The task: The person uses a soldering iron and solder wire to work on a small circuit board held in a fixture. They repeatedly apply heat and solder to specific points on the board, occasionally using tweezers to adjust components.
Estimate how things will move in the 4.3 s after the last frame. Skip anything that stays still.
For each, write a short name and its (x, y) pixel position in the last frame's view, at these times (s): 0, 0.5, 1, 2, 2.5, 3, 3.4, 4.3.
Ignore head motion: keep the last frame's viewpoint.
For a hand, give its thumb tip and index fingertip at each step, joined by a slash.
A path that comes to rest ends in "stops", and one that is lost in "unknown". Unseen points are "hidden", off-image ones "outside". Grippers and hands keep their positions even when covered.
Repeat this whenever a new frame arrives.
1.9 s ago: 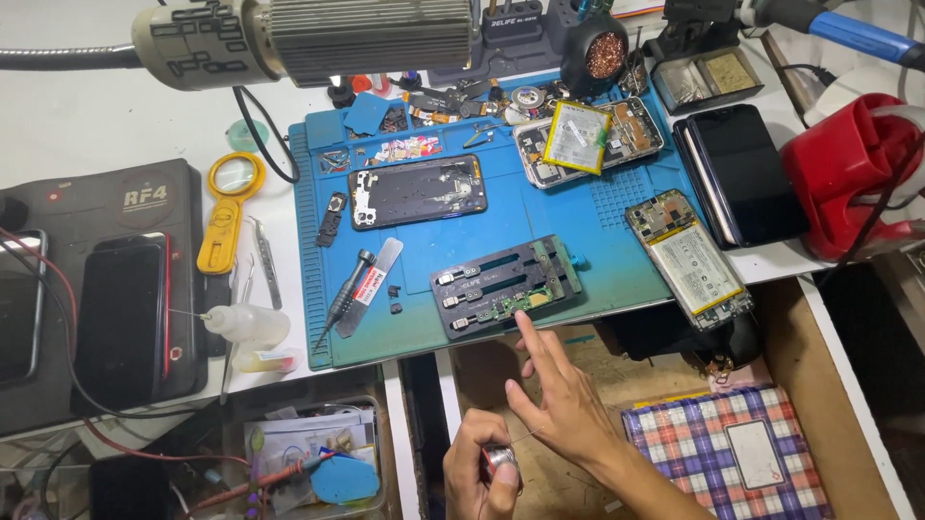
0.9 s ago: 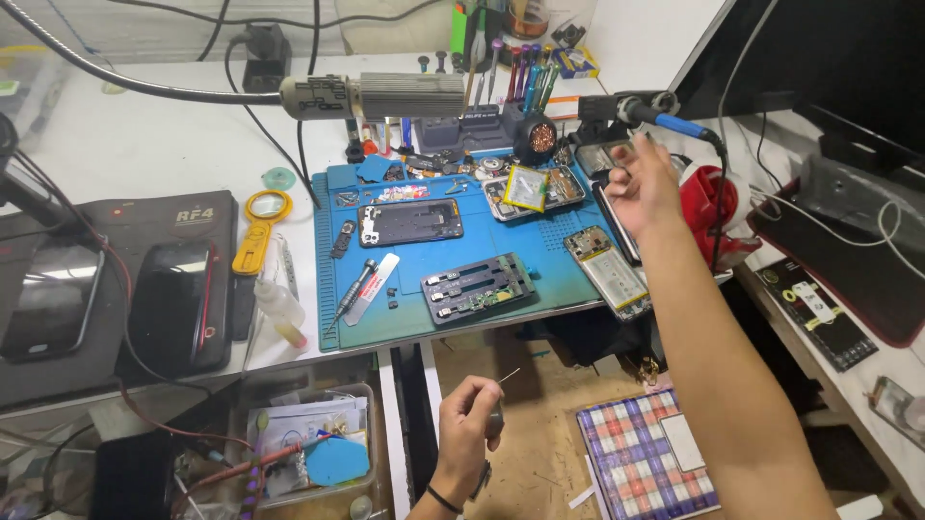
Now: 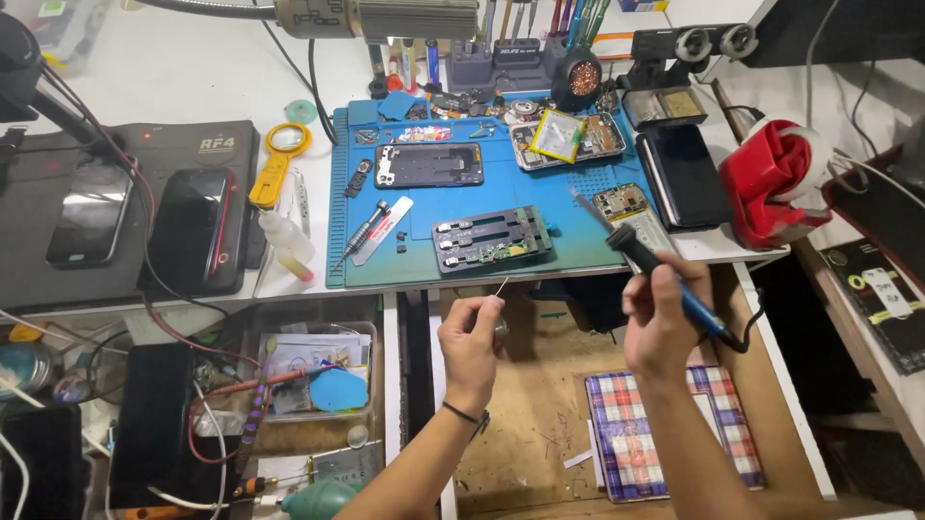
blue and black soldering iron: (665, 280) (615, 315) (602, 321) (575, 316) stops
spool of solder wire: (499, 332) (494, 317) (503, 315) stops
left hand: (496, 300)/(502, 307) (495, 288)/(502, 291) (503, 288)/(509, 287) stops
right hand: (665, 267)/(665, 253) (615, 307)/(617, 308) (605, 318)/(608, 315) (580, 321)/(582, 314) (578, 318)/(579, 311) stops

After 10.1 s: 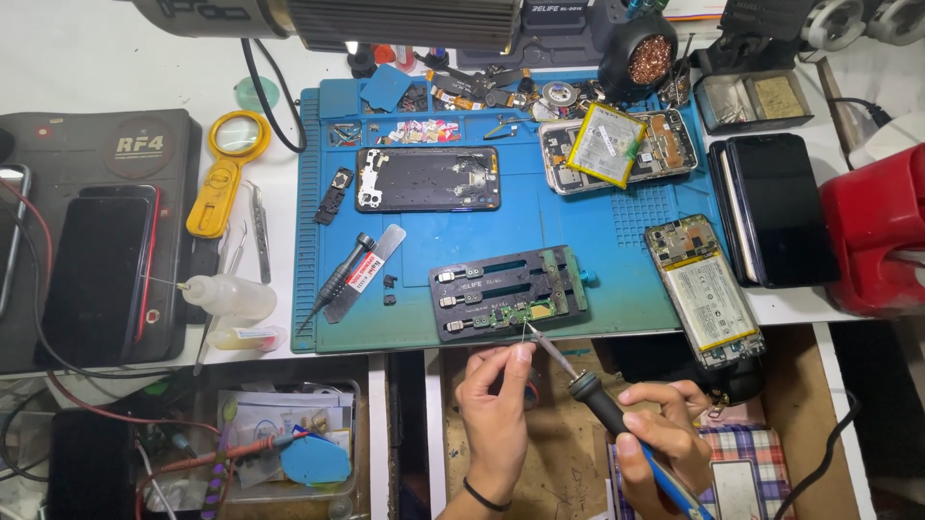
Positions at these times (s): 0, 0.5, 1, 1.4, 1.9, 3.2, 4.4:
blue and black soldering iron: (622, 429) (619, 426) (617, 424) (620, 428) (621, 425) (752, 433) (628, 445)
spool of solder wire: (526, 393) (529, 386) (529, 389) (529, 391) (524, 396) outside (132, 119)
left hand: (524, 353)/(532, 343) (525, 352)/(532, 342) (525, 351)/(533, 343) (523, 350)/(532, 342) (523, 355)/(533, 350) outside/(251, 499) (484, 481)/(490, 470)
right hand: (628, 435)/(627, 422) (624, 432)/(622, 422) (621, 429)/(619, 418) (625, 431)/(625, 421) (626, 429)/(625, 417) (758, 436)/(773, 431) (632, 459)/(636, 448)

